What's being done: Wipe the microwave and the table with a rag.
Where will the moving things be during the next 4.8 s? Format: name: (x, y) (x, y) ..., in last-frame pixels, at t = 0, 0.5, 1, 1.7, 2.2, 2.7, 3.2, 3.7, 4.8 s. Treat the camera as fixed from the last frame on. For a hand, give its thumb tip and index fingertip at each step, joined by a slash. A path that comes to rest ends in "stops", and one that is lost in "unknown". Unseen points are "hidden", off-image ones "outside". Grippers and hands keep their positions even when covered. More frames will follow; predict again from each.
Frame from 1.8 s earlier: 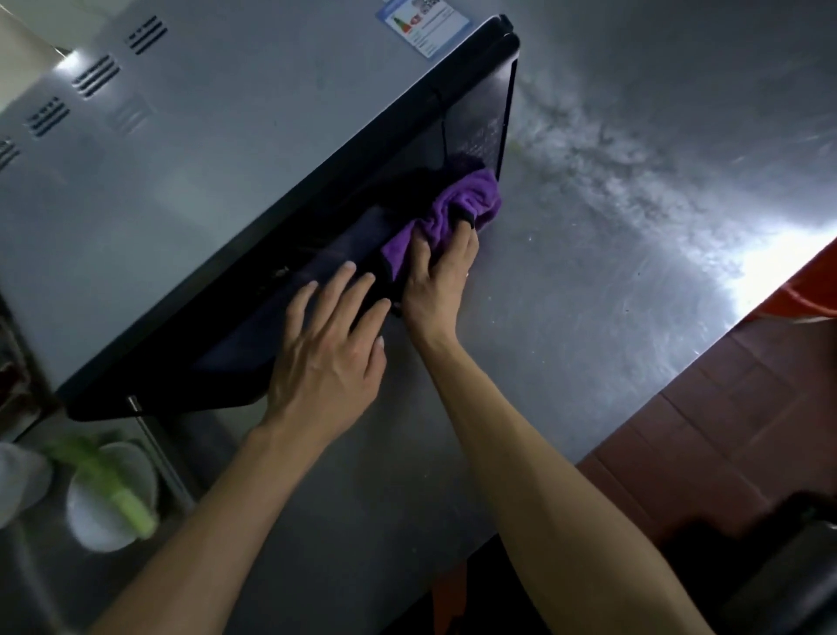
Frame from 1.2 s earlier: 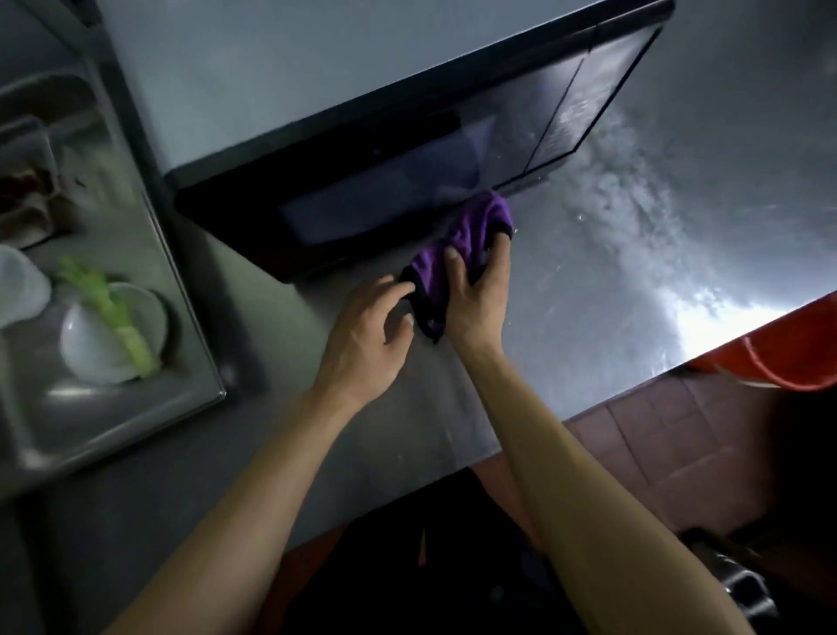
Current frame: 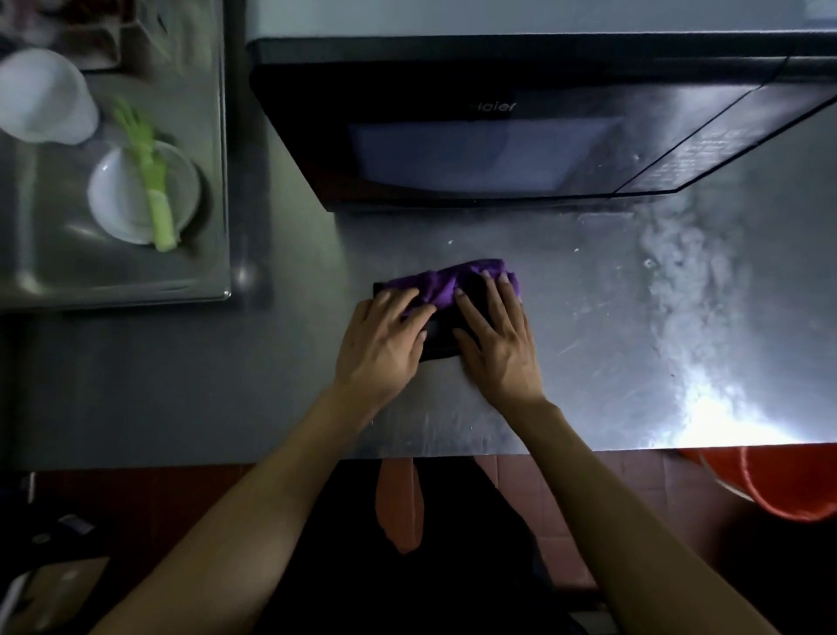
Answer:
purple and black rag: (445, 299) (412, 276) (379, 244) (439, 235) (566, 229) (639, 223) (632, 234) (579, 302) (401, 246)
left hand: (421, 330)/(424, 304) (371, 319)/(389, 284) (347, 290)/(355, 253) (411, 281)/(417, 237) (543, 277)/(543, 231) (615, 271)/(617, 230) (606, 279)/(616, 244) (558, 349)/(562, 316) (385, 295)/(386, 253)
right hand: (460, 327)/(464, 288) (435, 303)/(428, 263) (409, 279)/(399, 237) (451, 274)/(456, 232) (574, 267)/(584, 225) (650, 263)/(657, 221) (641, 275)/(645, 233) (592, 344)/(593, 307) (411, 276)/(417, 234)

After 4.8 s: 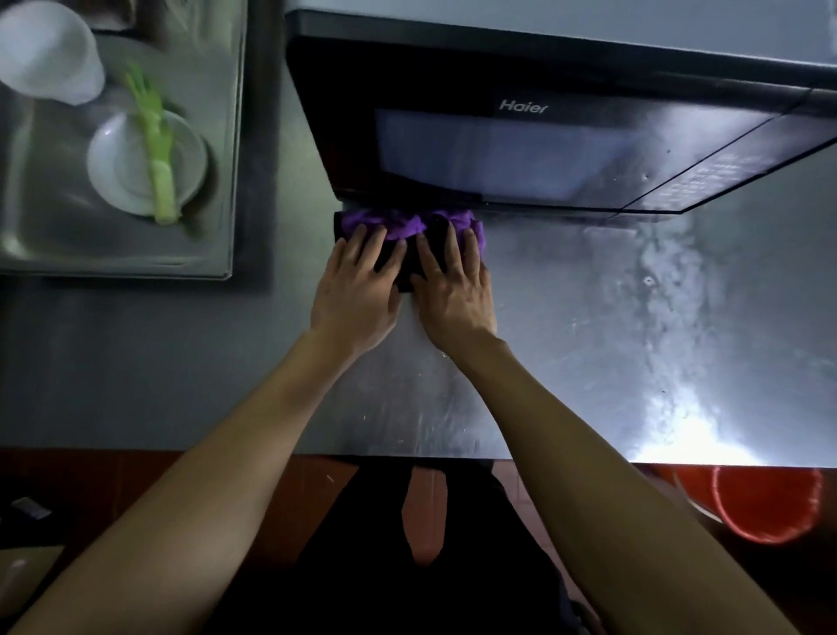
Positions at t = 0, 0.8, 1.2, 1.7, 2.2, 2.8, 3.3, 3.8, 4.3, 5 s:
purple and black rag: (409, 241) (563, 244) (573, 262) (505, 299) (396, 297) (442, 332) (568, 345) (610, 318) (627, 302) (815, 332)
left hand: (389, 289)/(393, 247) (588, 287)/(588, 241) (607, 316)/(608, 272) (525, 364)/(518, 322) (375, 370)/(376, 326) (437, 411)/(442, 373) (601, 429)/(605, 385) (647, 375)/(660, 339) (670, 332)/(686, 313) outside
right hand: (417, 272)/(426, 231) (611, 274)/(623, 235) (631, 307)/(636, 266) (548, 356)/(546, 313) (412, 355)/(408, 311) (483, 404)/(478, 362) (642, 424)/(642, 382) (682, 371)/(692, 339) (702, 348)/(712, 306) outside

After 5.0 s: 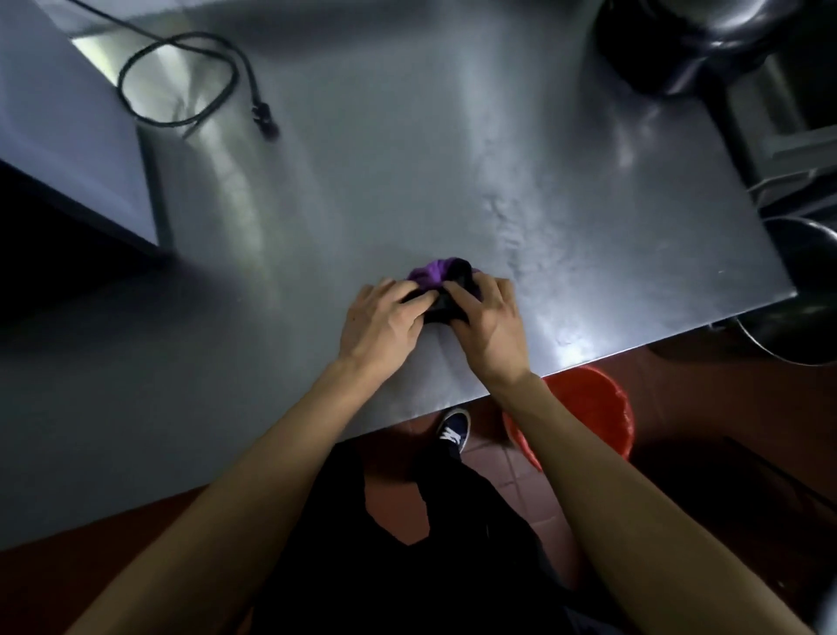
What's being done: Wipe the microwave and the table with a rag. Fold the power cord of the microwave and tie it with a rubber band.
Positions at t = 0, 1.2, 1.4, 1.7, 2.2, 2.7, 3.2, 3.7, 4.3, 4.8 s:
purple and black rag: (439, 285) (619, 296) (635, 290) stops
black microwave power cord with plug: (183, 76) (183, 76) (183, 76) (183, 76) (183, 76) (183, 76) (183, 76) (162, 45) (153, 31) (106, 9)
left hand: (412, 315)/(426, 292) (588, 275)/(586, 252) (518, 259)/(512, 233) (349, 257)/(340, 225) (114, 244)/(105, 207) (185, 151)/(174, 122) (210, 107)/(205, 90) (209, 94)/(204, 87) (196, 97)/(196, 93) (169, 112)/(162, 91)
right hand: (456, 317)/(452, 284) (623, 291)/(635, 267) (556, 264)/(563, 236) (411, 250)/(413, 222) (205, 230)/(218, 216) (246, 146)/(255, 143) (260, 96)/(267, 93) (249, 79)/(251, 74) (241, 76)/(245, 72) (212, 94)/(211, 82)

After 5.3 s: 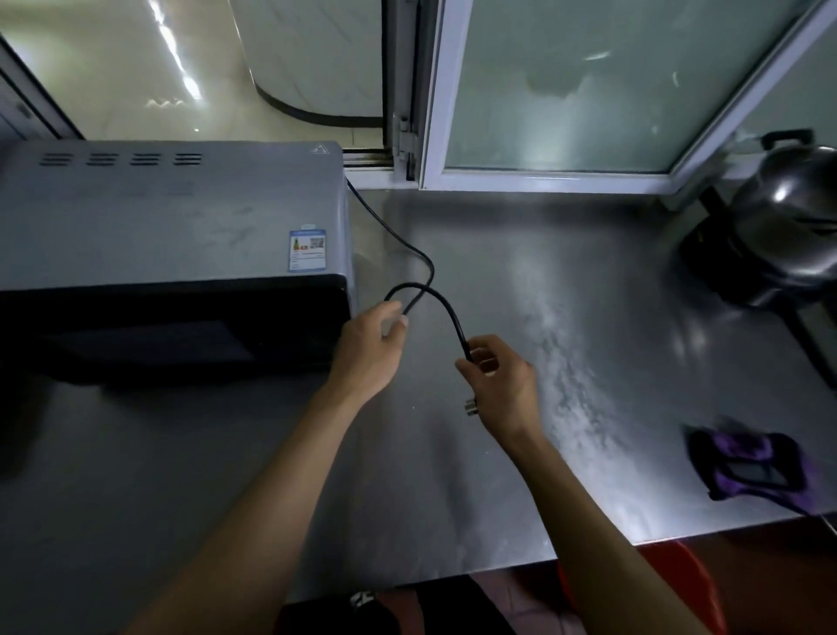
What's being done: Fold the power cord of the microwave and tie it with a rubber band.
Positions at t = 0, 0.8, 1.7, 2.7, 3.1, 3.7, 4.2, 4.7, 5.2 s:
black microwave power cord with plug: (418, 285) (437, 394) (442, 454) (402, 388) (413, 346) (436, 273) (407, 249) (358, 226) (377, 199)
left hand: (401, 318)/(399, 304) (440, 408)/(441, 399) (458, 488)/(444, 451) (390, 402)/(390, 388) (380, 350)/(386, 341) (418, 273)/(413, 259) (375, 228)/(379, 210) (299, 190)/(302, 182) (309, 182)/(296, 156)
right hand: (464, 357)/(466, 346) (515, 503)/(514, 493) (569, 552)/(560, 543) (481, 412)/(470, 398) (518, 369)/(508, 358) (503, 275)/(493, 259) (426, 293)/(448, 238) (390, 281)/(396, 239) (436, 225)/(435, 209)

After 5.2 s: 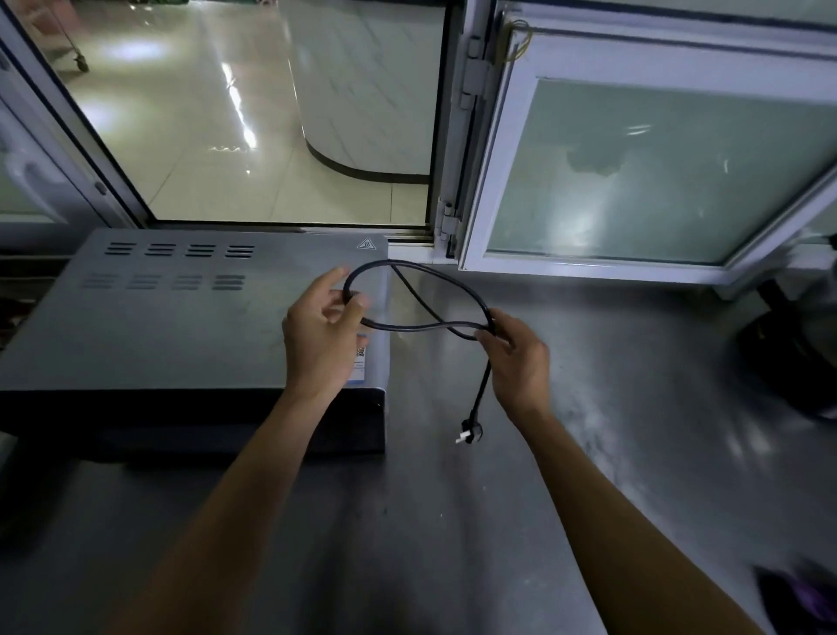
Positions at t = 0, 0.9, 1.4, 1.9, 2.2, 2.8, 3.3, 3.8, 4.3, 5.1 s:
black microwave power cord with plug: (421, 301) (514, 286) (505, 293) (498, 297) (510, 293) (536, 282) (533, 286) (529, 288) stops
left hand: (357, 294)/(346, 266) (510, 309)/(485, 253) (484, 294)/(484, 287) (483, 293)/(482, 286) (493, 291)/(490, 272) (515, 275)/(524, 249) (520, 311)/(511, 280) (512, 304)/(507, 297) (510, 308)/(502, 309) (501, 309)/(491, 301)
right hand: (482, 333)/(481, 316) (553, 292)/(549, 278) (536, 301)/(530, 281) (523, 306)/(524, 309) (542, 305)/(533, 306) (561, 296)/(552, 294) (554, 290)/(547, 286) (552, 276)/(556, 274) (533, 276)/(543, 288) (568, 253)/(568, 299)

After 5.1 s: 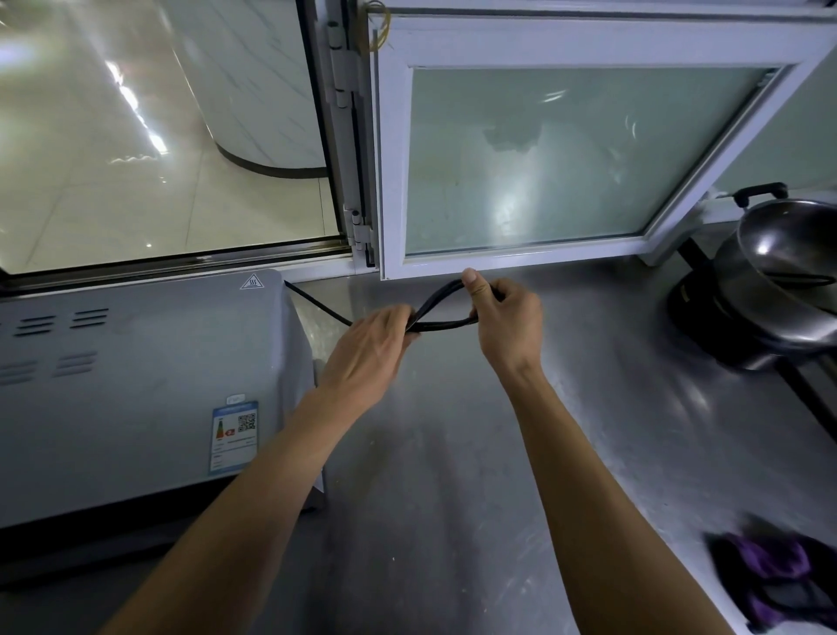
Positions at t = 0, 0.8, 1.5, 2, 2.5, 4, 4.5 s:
black microwave power cord with plug: (435, 312) (389, 263) (348, 187) (342, 134) (328, 141) (383, 288) (391, 295)
yellow rubber band: (378, 26) (378, 26) (378, 26) (368, 18) (352, 12) (460, 311) (460, 326)
left hand: (415, 335)/(404, 327) (369, 305)/(372, 304) (341, 230)/(342, 246) (337, 178)/(339, 200) (328, 184)/(332, 203) (368, 325)/(360, 339) (375, 330)/(364, 344)
right hand: (472, 267)/(483, 315) (421, 265)/(429, 229) (389, 46)/(394, 53) (389, 13)/(394, 39) outside/(364, 17) (460, 286)/(464, 302) (458, 299)/(457, 300)

